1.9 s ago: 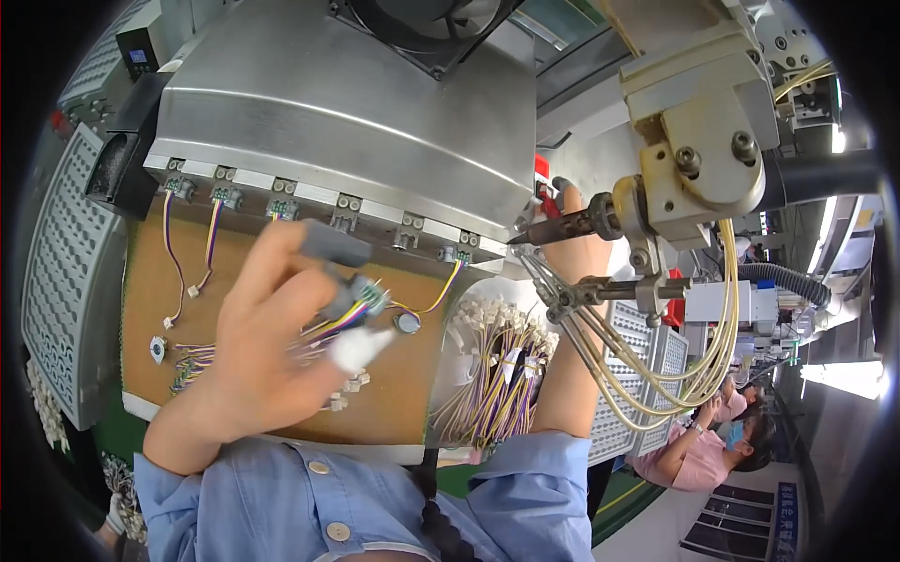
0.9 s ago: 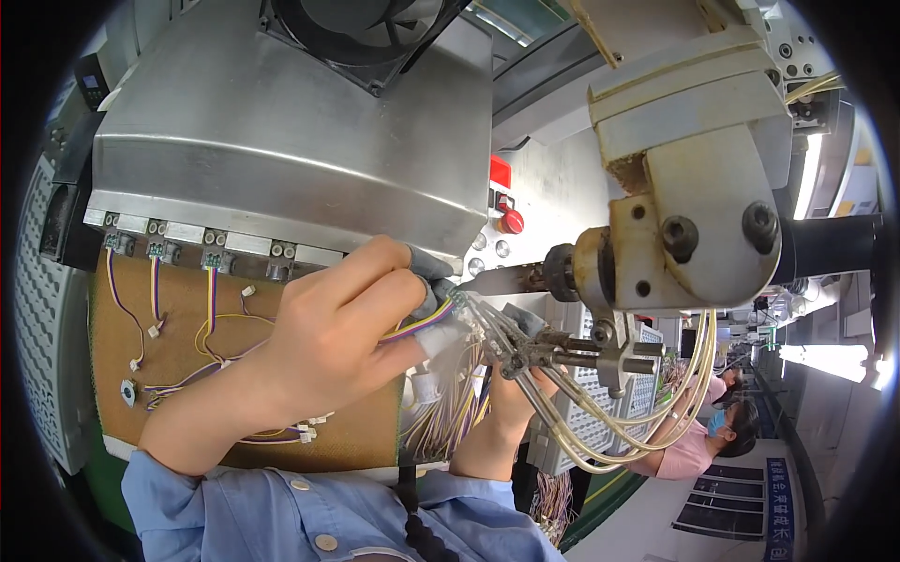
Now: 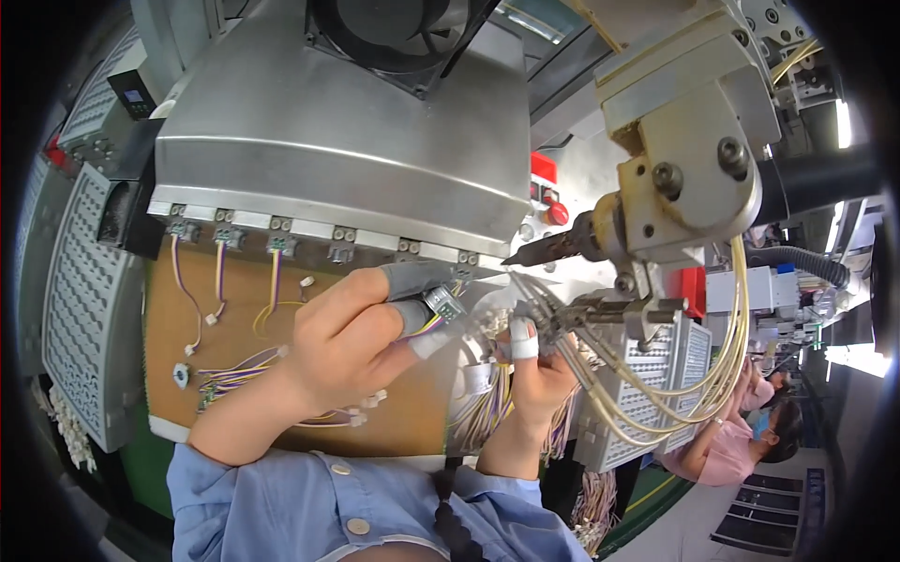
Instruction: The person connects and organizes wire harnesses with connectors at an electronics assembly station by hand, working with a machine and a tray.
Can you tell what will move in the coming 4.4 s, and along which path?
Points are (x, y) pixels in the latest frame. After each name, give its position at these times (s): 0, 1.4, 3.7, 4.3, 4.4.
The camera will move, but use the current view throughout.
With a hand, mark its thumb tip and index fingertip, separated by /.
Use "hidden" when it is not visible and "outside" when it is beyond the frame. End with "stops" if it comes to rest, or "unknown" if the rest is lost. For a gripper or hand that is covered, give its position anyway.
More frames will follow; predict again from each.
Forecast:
small metal component with wired circuit board: (442, 303) (416, 335) hidden hidden hidden
small metal component with wired circuit board: (463, 275) (455, 342) hidden hidden hidden
yellow and purple wire harness with small board: hidden hidden (198, 369) (224, 413) (224, 417)
small round metal component: hidden hidden (159, 373) (211, 400) (212, 401)
left hand: (429, 331)/(403, 316) (407, 356)/(385, 347) (174, 387)/(167, 360) (210, 403)/(209, 376) (213, 404)/(212, 377)
right hand: (520, 324)/(519, 315) (446, 386)/(443, 368) (223, 387)/(227, 377) (241, 417)/(269, 415) (241, 416)/(268, 414)

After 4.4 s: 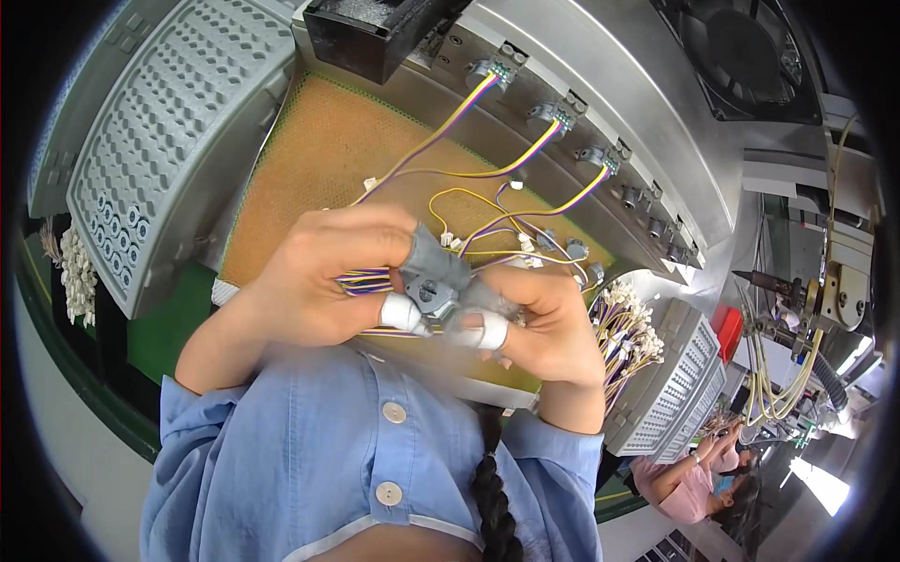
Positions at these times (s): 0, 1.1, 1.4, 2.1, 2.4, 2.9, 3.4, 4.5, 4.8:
yellow and purple wire harness with small board: (446, 320) (578, 260) (622, 250) (639, 201) stops
yellow and purple wire harness with small board: hidden hidden hidden hidden hidden (354, 229) (419, 252) (494, 338) (503, 326)
small round metal component: (436, 296) (577, 254) (615, 246) (636, 198) (636, 198) (636, 198) (636, 198) hidden hidden
small round metal component: hidden hidden hidden hidden hidden hidden (268, 226) (496, 327) (497, 316)
left hand: (400, 296)/(430, 263) (379, 307)/(398, 285) (380, 295)/(390, 270) (84, 184)/(76, 162) (77, 217)/(77, 198) (87, 231)/(76, 209) (278, 253)/(285, 198) (444, 317)/(485, 301) (459, 306)/(486, 288)
right hand: (448, 321)/(474, 324) (583, 268)/(548, 254) (629, 259)/(582, 235) (679, 289)/(704, 279) (686, 292)/(698, 280) (376, 251)/(365, 222) (434, 288)/(434, 258) (500, 341)/(497, 335) (495, 328)/(479, 293)

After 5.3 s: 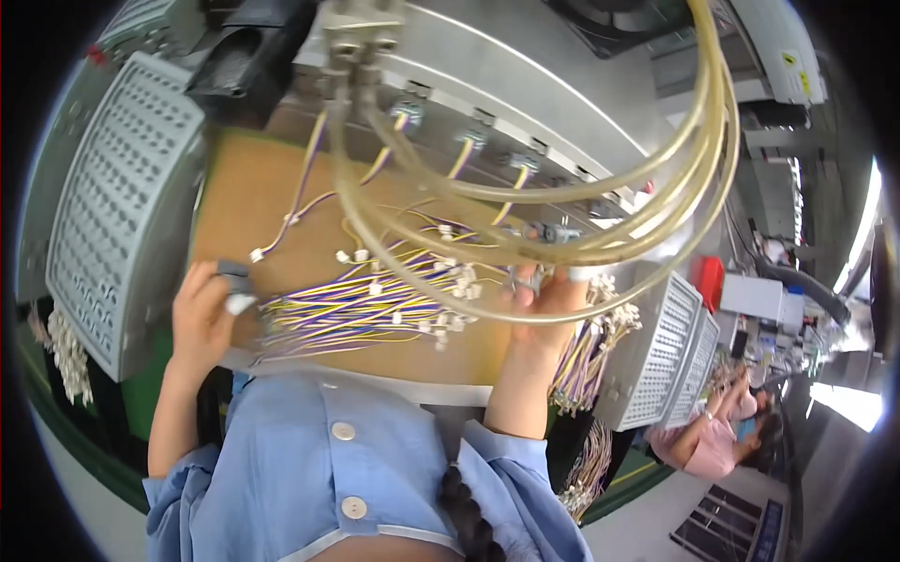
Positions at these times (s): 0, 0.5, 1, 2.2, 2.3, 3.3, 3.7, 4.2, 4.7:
yellow and purple wire harness with small board: (560, 235) (601, 223) hidden hidden hidden (558, 190) (558, 190) hidden hidden
yellow and purple wire harness with small board: hidden hidden (309, 262) (355, 317) (356, 316) (559, 275) (590, 267) hidden hidden
small round metal component: (560, 232) (597, 219) hidden hidden hidden hidden (561, 188) hidden hidden
small round metal component: hidden hidden hidden (342, 300) (344, 302) (559, 271) (590, 264) hidden hidden
left hand: (239, 301)/(240, 286) (237, 294)/(244, 282) (147, 265)/(139, 237) (316, 309)/(332, 270) (311, 308)/(330, 276) (321, 281)/(328, 266) (326, 277)/(331, 255) (278, 234)/(299, 211) (248, 329)/(255, 310)
right hand: (577, 247)/(536, 231) (591, 233)/(572, 224) (317, 281)/(313, 256) (352, 333)/(379, 317) (356, 332)/(381, 320) (583, 281)/(536, 254) (610, 264)/(578, 248) (613, 260)/(602, 246) (329, 260)/(312, 239)

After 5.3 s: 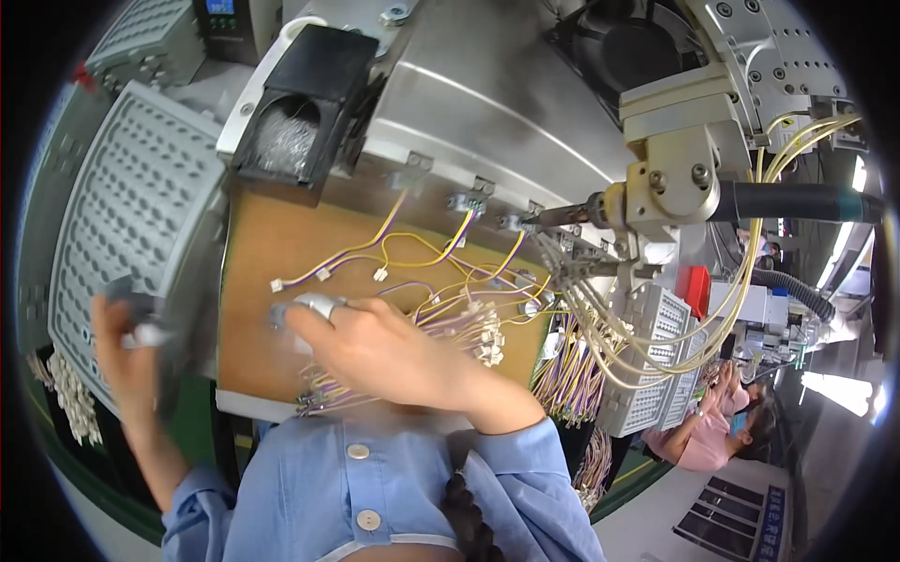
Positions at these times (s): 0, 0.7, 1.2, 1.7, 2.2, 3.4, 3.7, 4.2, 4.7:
yellow and purple wire harness with small board: (281, 320) (291, 301) (298, 296) (319, 301) (362, 294) (403, 181) stops
yellow and purple wire harness with small board: hidden hidden hidden hidden hidden (356, 336) (344, 308) (301, 330) (365, 343)
small round metal component: hidden hidden hidden (306, 287) (359, 285) (398, 179) stops
left hand: (138, 332)/(117, 297) (81, 390)/(73, 370) (133, 365)/(115, 327) (295, 306)/(295, 265) (310, 298)/(323, 270) (307, 348)/(307, 330) (77, 375)/(62, 349) (78, 370)/(68, 348) (71, 350)/(60, 329)
right hand: (319, 346)/(296, 320) (305, 337)/(313, 313) (303, 327)/(317, 307) (327, 306)/(337, 293) (353, 294)/(343, 287) (370, 347)/(366, 321) (373, 311)/(366, 295) (319, 335)/(306, 313) (382, 345)/(373, 323)

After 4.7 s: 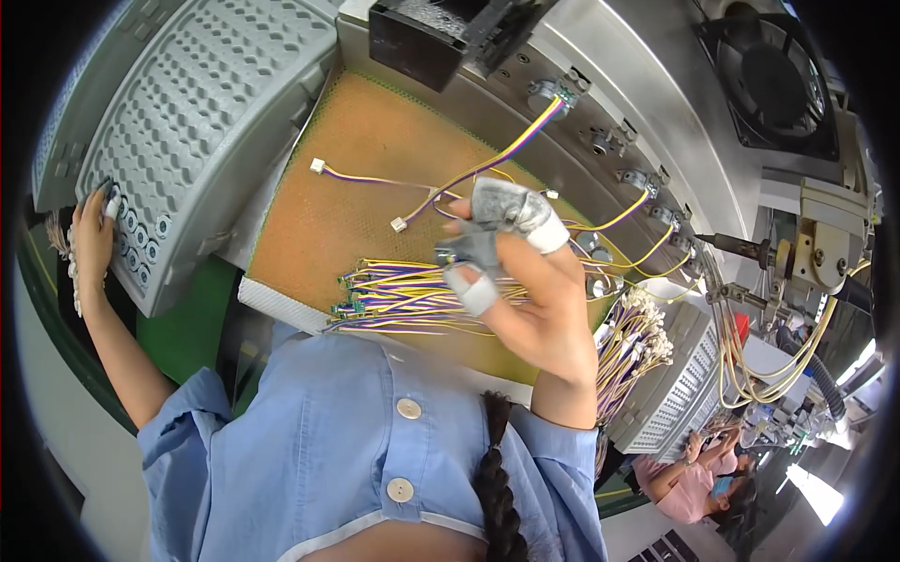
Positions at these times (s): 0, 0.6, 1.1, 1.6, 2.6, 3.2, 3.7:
yellow and purple wire harness with small board: (449, 257) (465, 284) (479, 285) (501, 285) (537, 197) (579, 212) (585, 160)
small round metal component: hidden (462, 261) (476, 270) (495, 276) (536, 192) (579, 208) (586, 156)
left hand: (99, 210)/(94, 187) (435, 278)/(456, 226) (440, 271)/(471, 238) (444, 272)/(472, 238) (372, 267)/(375, 254) (329, 264)/(332, 234) (368, 277)/(376, 237)
right hand: (467, 265)/(465, 238) (470, 292)/(482, 285) (480, 296)/(492, 296) (485, 287)/(476, 271) (492, 235)/(502, 202) (563, 222)/(525, 200) (616, 157)/(561, 139)

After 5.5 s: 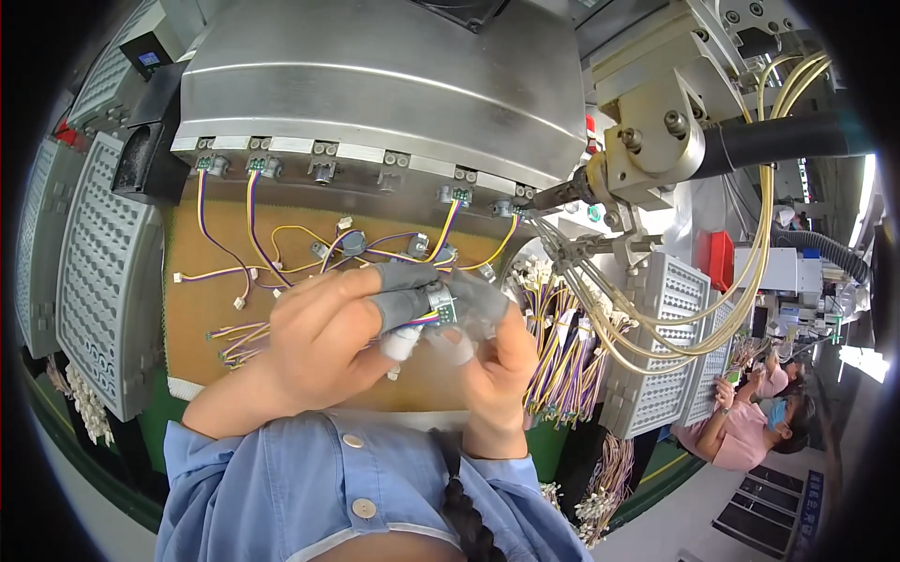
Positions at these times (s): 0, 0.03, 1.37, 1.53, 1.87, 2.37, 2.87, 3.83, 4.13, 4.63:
small metal component with wired circuit board: (442, 308) (441, 305) (555, 208) (556, 211) (554, 210) (498, 235) (487, 227) (552, 210) (552, 213) (546, 203)
left hand: (403, 327)/(391, 306) (403, 325)/(392, 304) (508, 236)/(509, 195) (511, 239)/(509, 197) (507, 238)/(507, 197) (461, 254)/(463, 213) (464, 251)/(461, 200) (499, 229)/(512, 194) (494, 231)/(507, 196) (494, 224)/(505, 190)
right hand: (438, 334)/(458, 276) (438, 334)/(458, 276) (533, 304)/(505, 281) (521, 301)/(502, 282) (509, 306)/(497, 281) (509, 300)/(503, 280) (506, 299)/(515, 267) (508, 302)/(503, 279) stops

